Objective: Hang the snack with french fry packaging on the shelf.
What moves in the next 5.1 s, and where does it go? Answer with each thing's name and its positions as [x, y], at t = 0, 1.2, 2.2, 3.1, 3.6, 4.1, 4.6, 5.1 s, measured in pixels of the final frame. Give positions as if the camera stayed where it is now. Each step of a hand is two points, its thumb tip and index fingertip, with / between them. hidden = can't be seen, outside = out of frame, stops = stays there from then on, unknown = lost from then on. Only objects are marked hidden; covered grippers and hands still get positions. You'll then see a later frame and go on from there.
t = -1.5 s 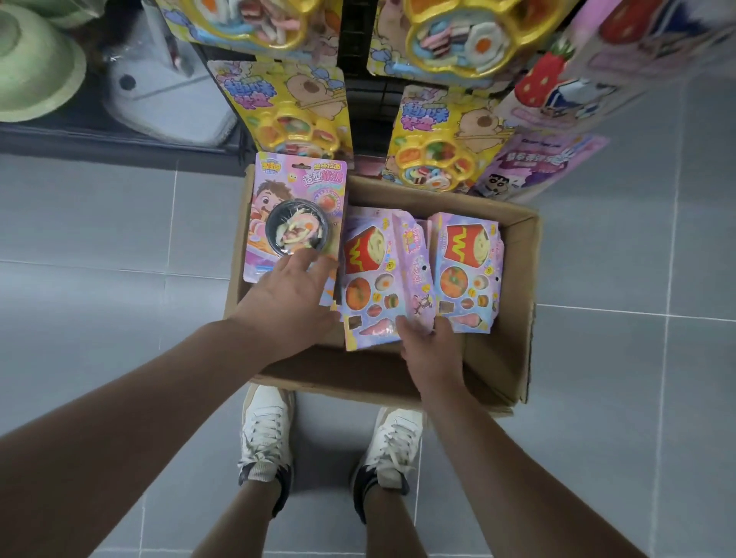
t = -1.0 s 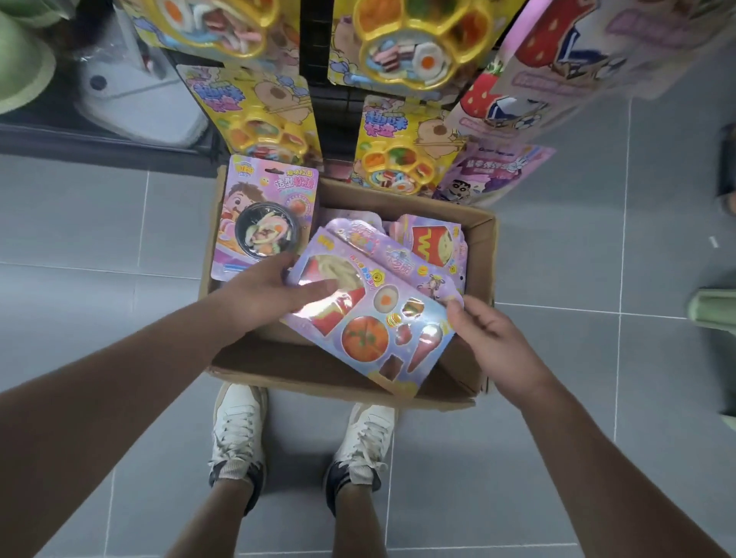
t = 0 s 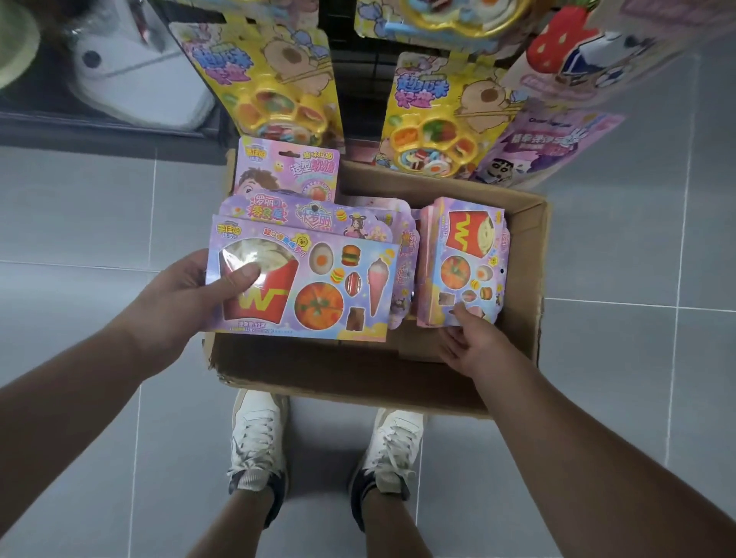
purple french fry snack box: [304, 274] hidden hidden outside outside outside outside outside
purple french fry snack box: [466, 263] hidden hidden hidden hidden hidden outside hidden

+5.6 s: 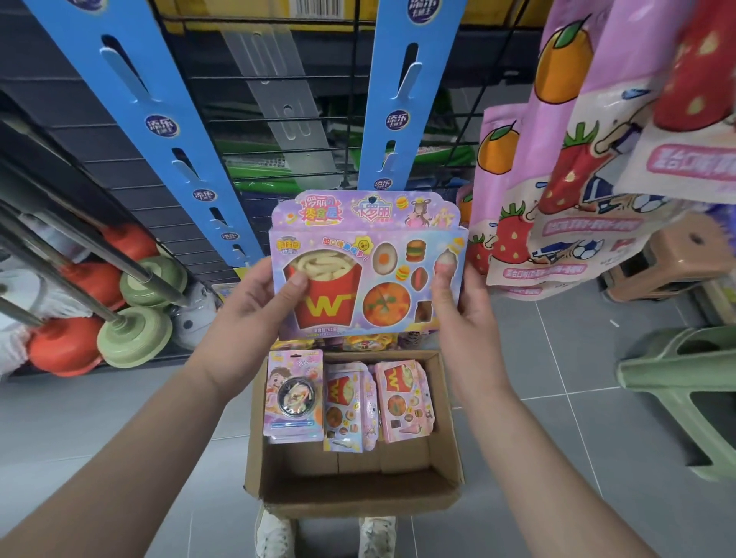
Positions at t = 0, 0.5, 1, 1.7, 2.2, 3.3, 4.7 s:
pink french fry snack box: [404, 400] [404, 400] [404, 400] [404, 400] [404, 400] [388, 422] [290, 402]
purple french fry snack box: [348, 406] [348, 406] [348, 406] [348, 406] [348, 406] [348, 406] [377, 419]
left hand: [301, 276]/[315, 262] [314, 285]/[321, 275] [318, 292]/[303, 267] [334, 426]/[333, 389] [346, 440]/[345, 411] [369, 417]/[344, 403] [259, 408]/[265, 404]
right hand: [451, 258]/[448, 244] [446, 271]/[440, 258] [436, 280]/[443, 272] [420, 438]/[420, 410] [410, 437]/[413, 420] [417, 436]/[410, 431] [392, 435]/[397, 436]

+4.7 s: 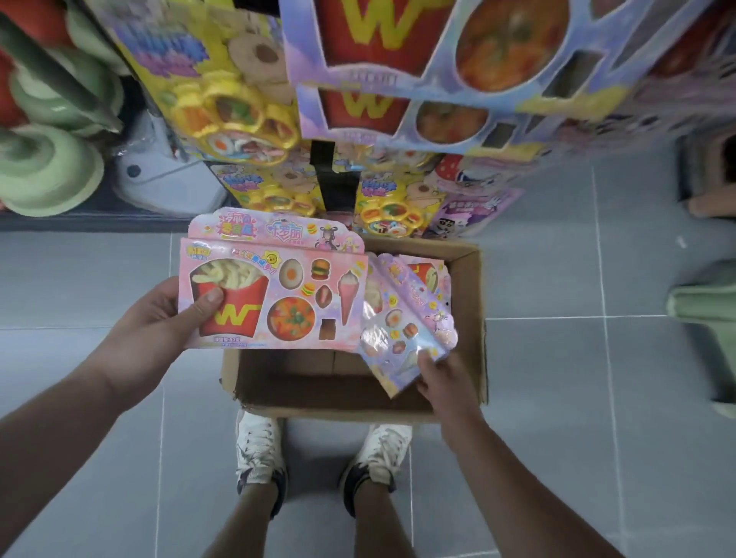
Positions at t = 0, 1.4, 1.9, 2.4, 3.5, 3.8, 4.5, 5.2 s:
pink french fry snack box: [274, 284] hidden hidden hidden hidden hidden outside outside

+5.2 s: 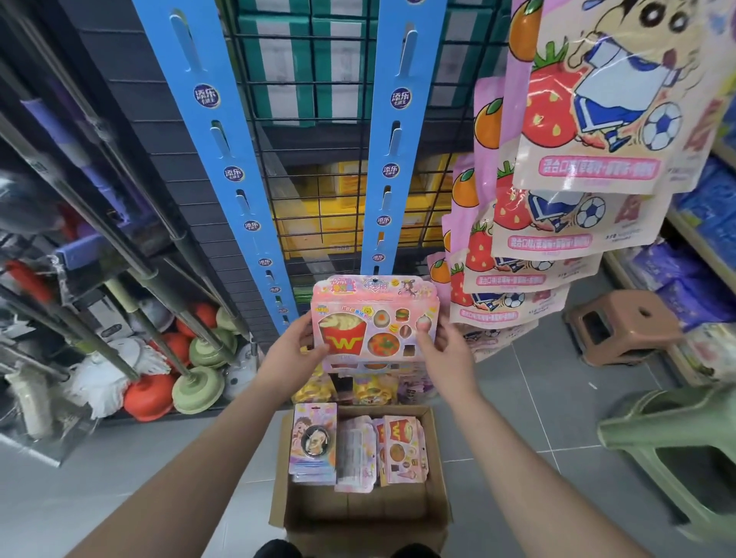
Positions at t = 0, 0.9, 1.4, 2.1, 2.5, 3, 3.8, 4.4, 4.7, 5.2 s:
pink french fry snack box: [375, 323] [372, 306] stops
pink french fry snack box: [404, 449] [404, 449] [404, 449] [404, 449] [402, 449] [404, 449] [374, 444] [367, 441] [365, 442] [351, 441]
purple french fry snack box: hidden hidden hidden [380, 442] [380, 442] [380, 442] [380, 442] [411, 452] [424, 451] [491, 452]
left hand: [329, 343]/[318, 310] [343, 460]/[342, 418] [346, 485]/[350, 451] [356, 485]/[361, 462] [364, 476]/[369, 453] [371, 463]/[370, 438] [357, 439]/[358, 439] [352, 433]/[352, 437] [350, 435]/[346, 437] [314, 432]/[313, 424]
right hand: [420, 321]/[420, 318] [423, 464]/[422, 428] [415, 493]/[421, 470] [406, 488]/[412, 480] [399, 466]/[404, 478] [412, 467]/[408, 469] [404, 470]/[403, 483] [411, 465]/[410, 468] [436, 468]/[434, 472] [537, 457]/[530, 461]

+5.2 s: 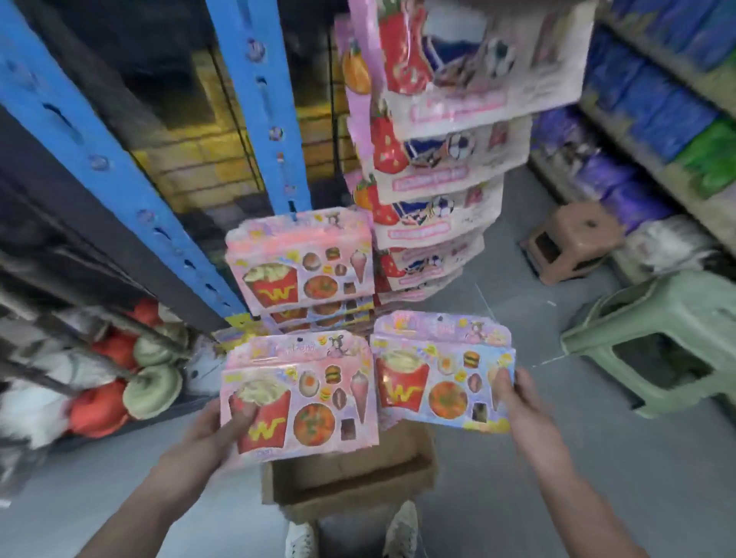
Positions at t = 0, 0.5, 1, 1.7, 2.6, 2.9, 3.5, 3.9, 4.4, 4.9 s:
pink french fry snack box: [299, 399] [196, 341] [102, 324] [101, 299] [188, 289] [230, 275] [260, 163] [285, 197] [290, 196] [291, 194]
purple french fry snack box: [443, 374] [413, 333] [276, 305] [274, 230] [302, 222] [282, 268] stops
left hand: [253, 399]/[259, 393] [105, 373]/[132, 348] outside/[31, 328] outside/[41, 302] [99, 304]/[129, 295] [152, 292]/[166, 277] [135, 156]/[158, 154] [193, 206]/[200, 200] [224, 239]/[205, 196] [262, 373]/[251, 331]
right hand: [496, 371]/[490, 376] [503, 307]/[484, 292] [371, 273]/[364, 262] [366, 196]/[361, 189] [374, 215]/[375, 208] [358, 227]/[363, 219] [345, 127]/[360, 101] [361, 166]/[368, 137] [360, 202]/[365, 166] [368, 356]/[362, 311]

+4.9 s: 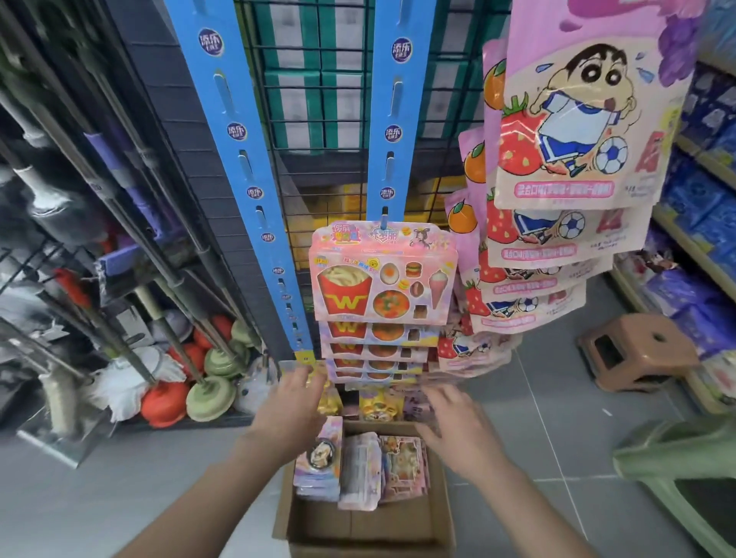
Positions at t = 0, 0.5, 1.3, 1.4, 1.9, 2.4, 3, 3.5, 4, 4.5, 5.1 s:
pink french fry snack box: [360, 471] [360, 471] [360, 471] [360, 471] [360, 471] [351, 472] [367, 477] [341, 467] [320, 470] [318, 470] [295, 451]
pink french fry snack box: hidden hidden hidden hidden hidden hidden [364, 464] [364, 464] [355, 466] [373, 474] [464, 478]
left hand: [326, 409]/[324, 372] [322, 472]/[324, 434] [318, 510]/[320, 487] [329, 514]/[330, 489] [347, 509]/[353, 487] [350, 511]/[357, 490] [365, 517]/[372, 486] [330, 471]/[328, 462] [308, 473]/[308, 465] [302, 480]/[299, 467] [255, 456]/[271, 421]
right hand: [415, 418]/[416, 378] [406, 474]/[404, 433] [378, 509]/[382, 479] [382, 511]/[385, 483] [383, 514]/[387, 495] [371, 495]/[370, 499] [385, 495]/[380, 496] [382, 501]/[383, 503] [355, 491]/[360, 493] [405, 496]/[406, 492] [525, 465]/[515, 457]

